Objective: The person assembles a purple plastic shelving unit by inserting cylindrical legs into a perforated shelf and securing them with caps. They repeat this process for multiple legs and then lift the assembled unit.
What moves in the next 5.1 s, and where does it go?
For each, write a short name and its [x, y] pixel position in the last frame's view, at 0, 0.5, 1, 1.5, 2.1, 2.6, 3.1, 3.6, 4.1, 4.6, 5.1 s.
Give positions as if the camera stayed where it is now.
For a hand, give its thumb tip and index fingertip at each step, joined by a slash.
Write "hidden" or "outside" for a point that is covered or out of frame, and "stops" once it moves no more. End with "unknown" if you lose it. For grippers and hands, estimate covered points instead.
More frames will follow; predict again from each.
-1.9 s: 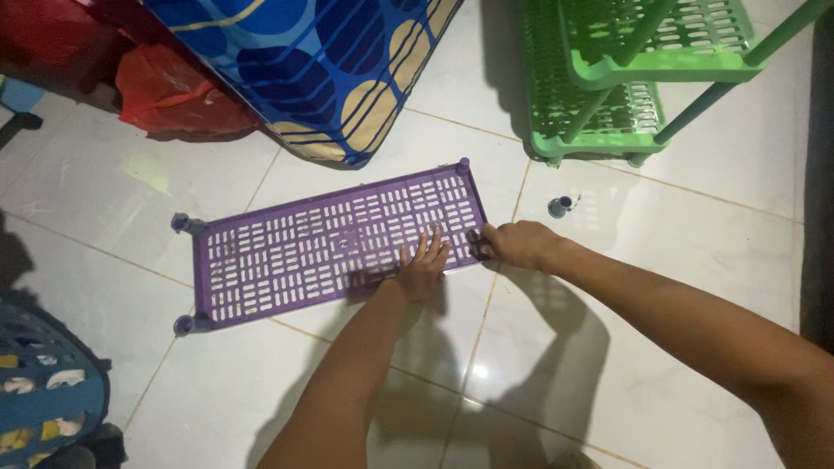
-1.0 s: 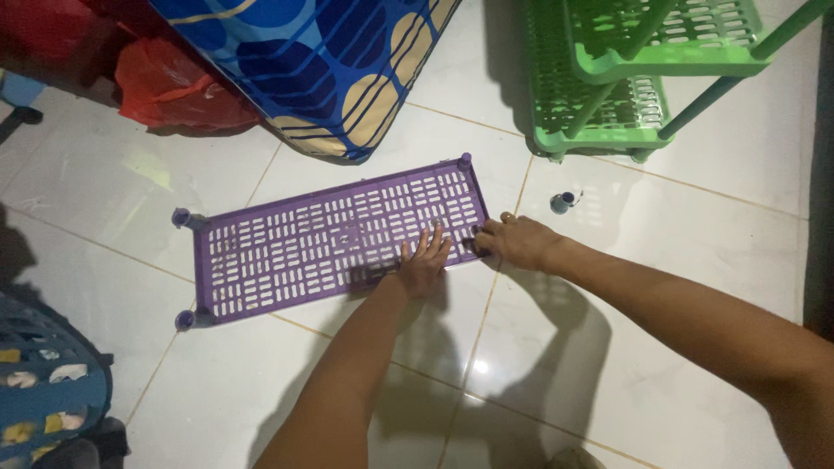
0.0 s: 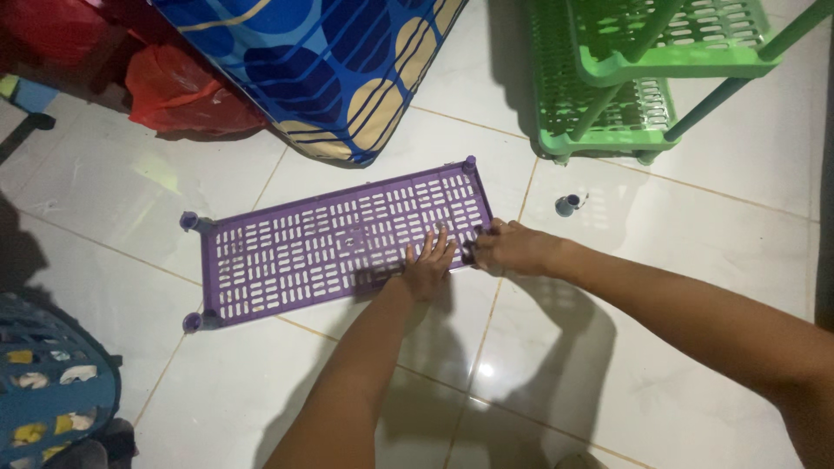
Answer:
short blue-purple cylindrical leg: [495, 242] [496, 243] [495, 242] hidden hidden [490, 249] [492, 241] [496, 241] [501, 241] [502, 234] [574, 185]
right hand: [495, 264]/[479, 261] [490, 256]/[498, 240] [509, 261]/[503, 259] [489, 246]/[507, 237] [505, 259]/[483, 242] [494, 267]/[478, 249] [489, 252]/[495, 236] [503, 259]/[483, 251] [489, 256]/[500, 238] [518, 241]/[496, 237] [580, 196]/[575, 183]

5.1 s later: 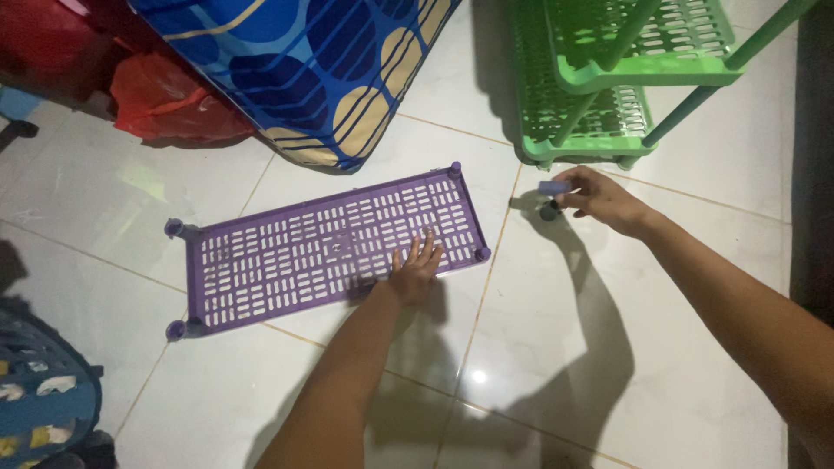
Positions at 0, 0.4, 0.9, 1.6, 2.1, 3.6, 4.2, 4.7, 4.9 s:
purple perforated plastic shelf: [336, 249] [336, 249] [336, 249] [337, 247] [333, 250] [364, 225] [382, 216] [379, 208] [383, 209]
short blue-purple cylindrical leg: [555, 188] [580, 200] [567, 233] [562, 238] stops
short blue-purple cylindrical leg: [179, 331] [179, 331] [179, 331] [179, 331] hidden [267, 299] [275, 292] [277, 296] [281, 296]
short blue-purple cylindrical leg: [177, 229] [177, 229] [177, 229] [177, 229] [174, 229] [257, 203] [268, 197] stops
left hand: [434, 279]/[441, 245] [430, 278]/[439, 246] [434, 277]/[440, 247] [433, 274]/[429, 239] [251, 237]/[243, 204] [271, 314]/[262, 304] [283, 308]/[278, 299] [290, 306]/[282, 285] [288, 302]/[284, 272]
right hand: [561, 198]/[557, 186] [579, 212]/[579, 202] [566, 246]/[570, 228] [563, 233]/[582, 211] [429, 211]/[426, 191] [246, 323]/[248, 297] [262, 310]/[264, 288] [258, 311]/[258, 285] [263, 309]/[273, 278]

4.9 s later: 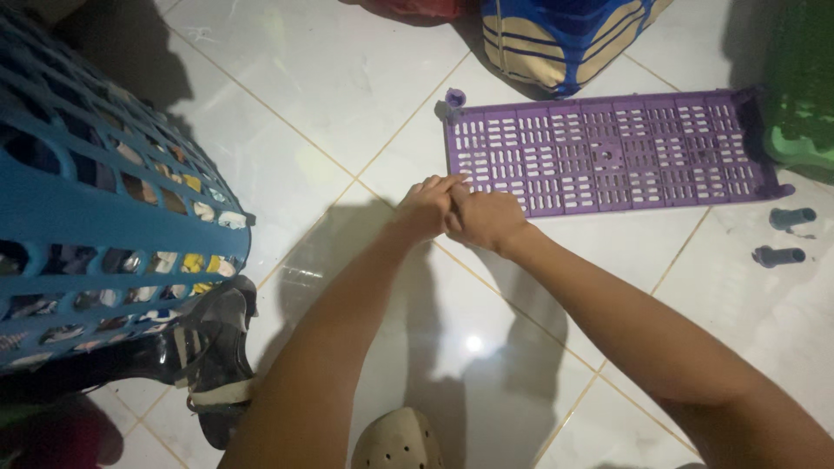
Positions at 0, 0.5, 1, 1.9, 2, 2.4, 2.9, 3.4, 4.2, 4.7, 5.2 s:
purple perforated plastic shelf: [605, 154] [606, 154] [606, 155] [605, 154] [605, 155] [605, 154] [608, 144] [612, 152] outside outside outside
short blue-purple cylindrical leg: [458, 211] [463, 214] [468, 217] [468, 215] [468, 215] [468, 215] [480, 138] [486, 173] hidden hidden outside
short blue-purple cylindrical leg: [453, 100] [455, 104] [453, 106] [452, 108] [452, 107] [452, 107] [451, 62] [447, 44] outside outside hidden
left hand: [455, 219]/[464, 186] [459, 231]/[465, 185] [459, 233]/[467, 198] [466, 237]/[467, 195] [465, 237]/[465, 191] [465, 230]/[464, 191] [441, 146]/[436, 126] [451, 148]/[434, 118] outside unknown
right hand: [452, 219]/[464, 190] [454, 224]/[460, 206] [454, 215]/[472, 214] [453, 222]/[458, 213] [453, 222]/[457, 212] [462, 226]/[461, 205] [465, 159]/[470, 147] [467, 205]/[465, 187] outside unknown

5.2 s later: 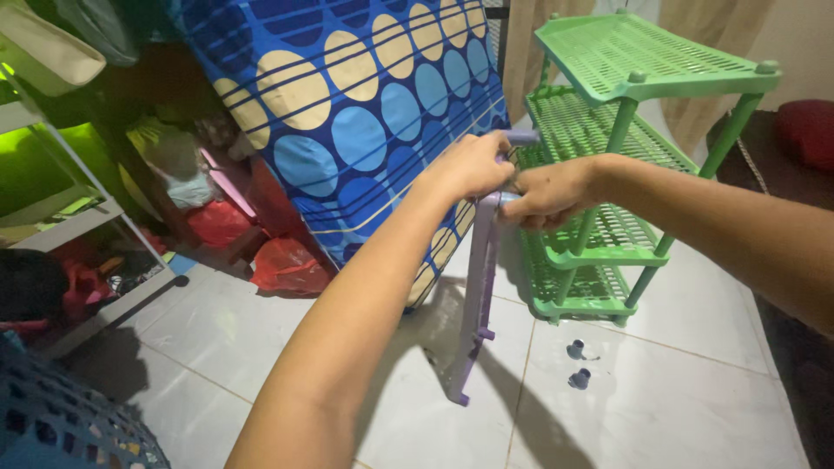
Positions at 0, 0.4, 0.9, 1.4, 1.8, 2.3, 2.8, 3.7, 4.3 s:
short blue-purple cylindrical leg: [508, 199] [500, 202] [488, 205] [499, 204] stops
short blue-purple cylindrical leg: [524, 137] [513, 139] [514, 138] [522, 138] [521, 139] [523, 139] [516, 139] [511, 138] [505, 138]
left hand: [505, 167]/[503, 147] [489, 173]/[491, 152] [489, 172]/[492, 151] [501, 173]/[501, 153] [498, 172]/[498, 150] [502, 173]/[502, 152] [497, 171]/[497, 152] [493, 169]/[494, 148] [489, 166]/[490, 150]
right hand: [502, 221]/[527, 221] [476, 214]/[489, 208] [497, 204]/[500, 209] [516, 237]/[500, 197] [509, 205]/[516, 216] [515, 237]/[503, 196] [517, 204]/[521, 218] [517, 228]/[511, 199] [522, 201]/[515, 207]

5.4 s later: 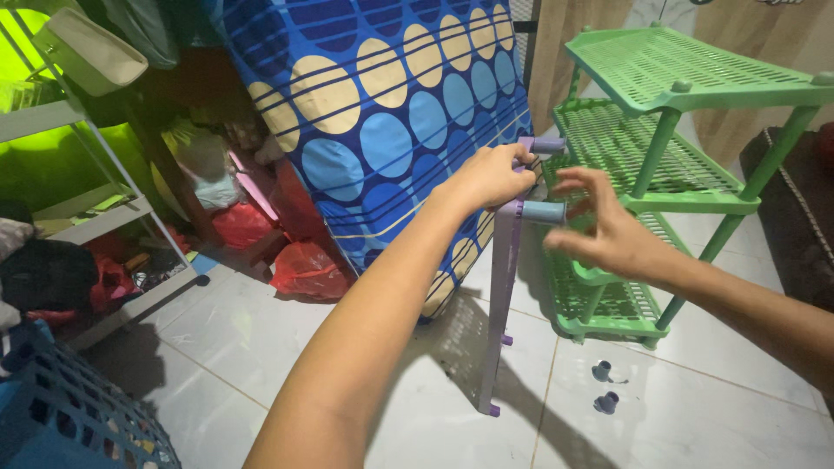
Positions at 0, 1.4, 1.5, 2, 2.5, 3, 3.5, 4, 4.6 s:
purple perforated plastic shelf: [504, 288] [503, 284] [502, 284] [503, 282] [510, 274] [511, 274] [508, 278] [488, 281] [446, 270]
short blue-purple cylindrical leg: [543, 212] [539, 211] [552, 218] [615, 276] [640, 385] [638, 427] stops
short blue-purple cylindrical leg: [549, 146] [549, 146] [545, 148] [549, 149] [554, 148] [555, 147] [553, 144] [547, 147] [525, 188]
left hand: [530, 177]/[529, 159] [527, 178]/[525, 159] [523, 179]/[522, 158] [519, 178]/[520, 156] [516, 180]/[519, 157] [516, 179]/[520, 157] [514, 181]/[503, 157] [474, 171]/[479, 152] [428, 186]/[449, 166]
right hand: [558, 226]/[558, 184] [554, 212]/[557, 233] [564, 205]/[560, 243] [626, 280]/[601, 286] [629, 395]/[637, 384] [630, 439]/[639, 423] [616, 361]/[633, 333] [564, 222]/[582, 178] [508, 202]/[521, 167]

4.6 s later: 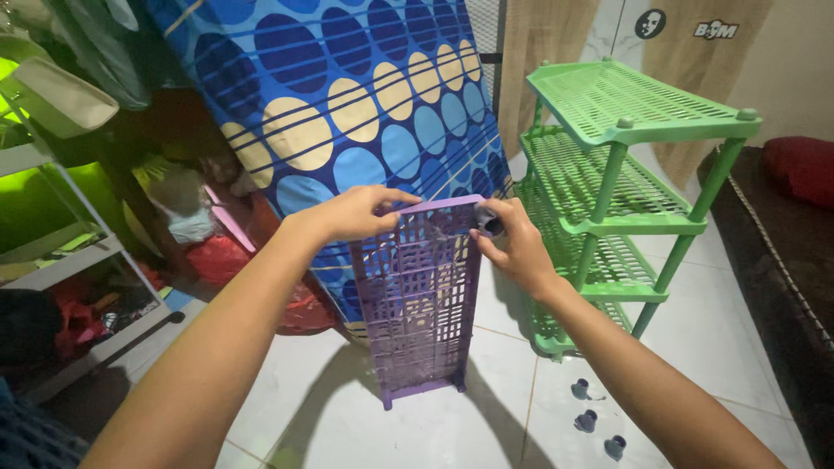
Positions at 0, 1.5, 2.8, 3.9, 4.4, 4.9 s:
short blue-purple cylindrical leg: [490, 221] hidden [463, 194] [465, 196] [469, 197] [460, 195]
left hand: [399, 222]/[418, 202] [427, 211]/[434, 182] [428, 205]/[433, 183] stops
right hand: [475, 235]/[485, 203] [470, 210]/[479, 201] [478, 214]/[478, 196] [481, 217]/[469, 196] [479, 188]/[484, 197] [482, 223]/[461, 194]

